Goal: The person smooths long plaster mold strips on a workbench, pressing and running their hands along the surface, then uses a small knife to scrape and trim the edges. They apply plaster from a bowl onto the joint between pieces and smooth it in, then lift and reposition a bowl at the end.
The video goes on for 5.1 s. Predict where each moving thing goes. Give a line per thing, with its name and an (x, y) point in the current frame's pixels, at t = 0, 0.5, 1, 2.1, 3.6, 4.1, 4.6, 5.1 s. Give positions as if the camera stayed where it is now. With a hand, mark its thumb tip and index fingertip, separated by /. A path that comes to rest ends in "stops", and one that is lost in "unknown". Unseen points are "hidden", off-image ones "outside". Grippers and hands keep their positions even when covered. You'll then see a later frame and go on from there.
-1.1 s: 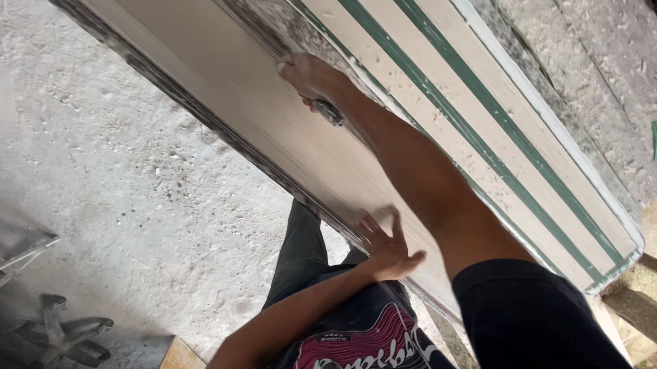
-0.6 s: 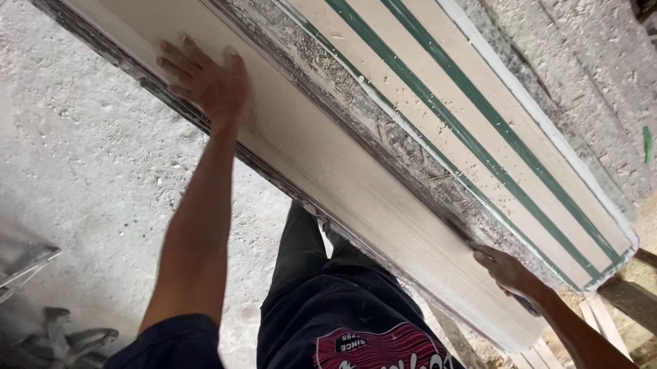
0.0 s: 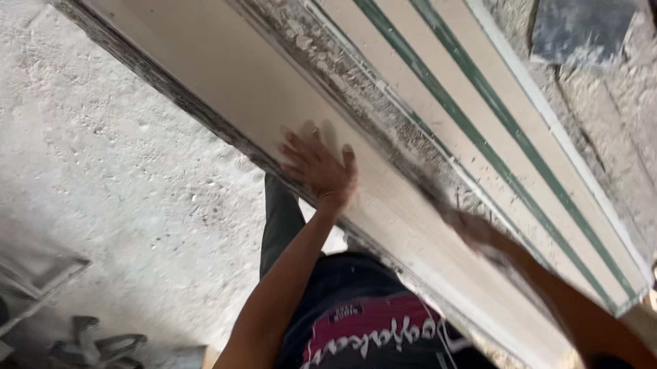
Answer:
small metal scraping knife: (474, 236) (302, 57) (456, 219) (354, 132) outside outside outside outside
left hand: (346, 146)/(310, 131) (349, 146)/(310, 123) (209, 5)/outside outside outside outside outside outside
right hand: (441, 216)/(434, 204) (267, 36)/(273, 33) (426, 199)/(425, 192) (318, 98)/(333, 100) outside outside outside outside

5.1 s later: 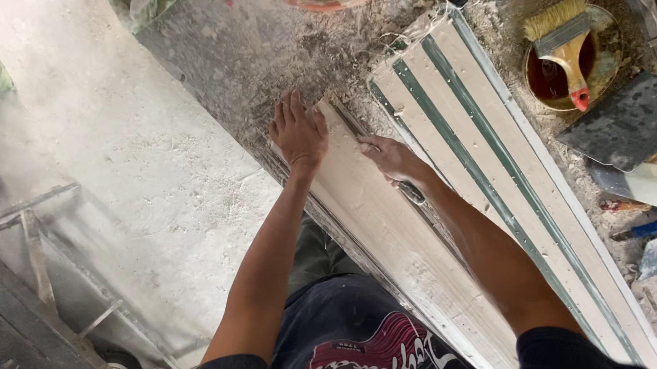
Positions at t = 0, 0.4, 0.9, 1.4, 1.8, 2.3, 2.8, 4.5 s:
small metal scraping knife: (388, 166) (368, 142) (433, 212) (353, 114) (404, 185) (386, 160) (442, 240) (441, 257)
left hand: (315, 110)/(292, 91) (315, 109)/(292, 91) (317, 109)/(297, 93) (327, 120)/(308, 99) (339, 125)/(328, 117) (302, 108)/(302, 97) (335, 160)/(315, 105) (325, 171)/(303, 107)
right hand: (353, 137)/(355, 128) (333, 117)/(336, 108) (420, 201)/(415, 192) (358, 115)/(366, 124) (395, 170)/(404, 176) (384, 156)/(390, 171) (442, 240)/(437, 219) (444, 274)/(455, 260)

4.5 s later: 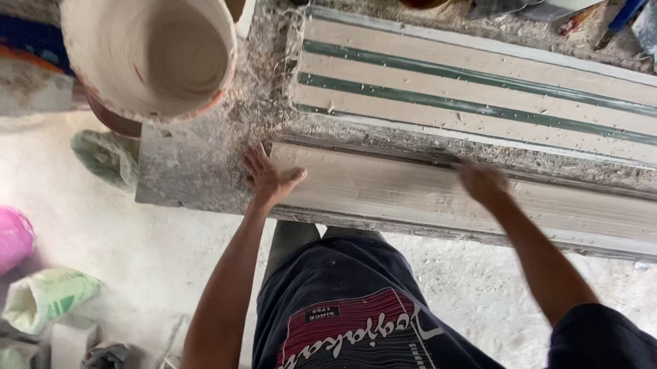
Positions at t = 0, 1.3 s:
small metal scraping knife: (456, 163) (359, 154)
left hand: (307, 172)/(256, 141) (278, 148)/(237, 140)
right hand: (467, 175)/(470, 157) (353, 167)/(354, 146)

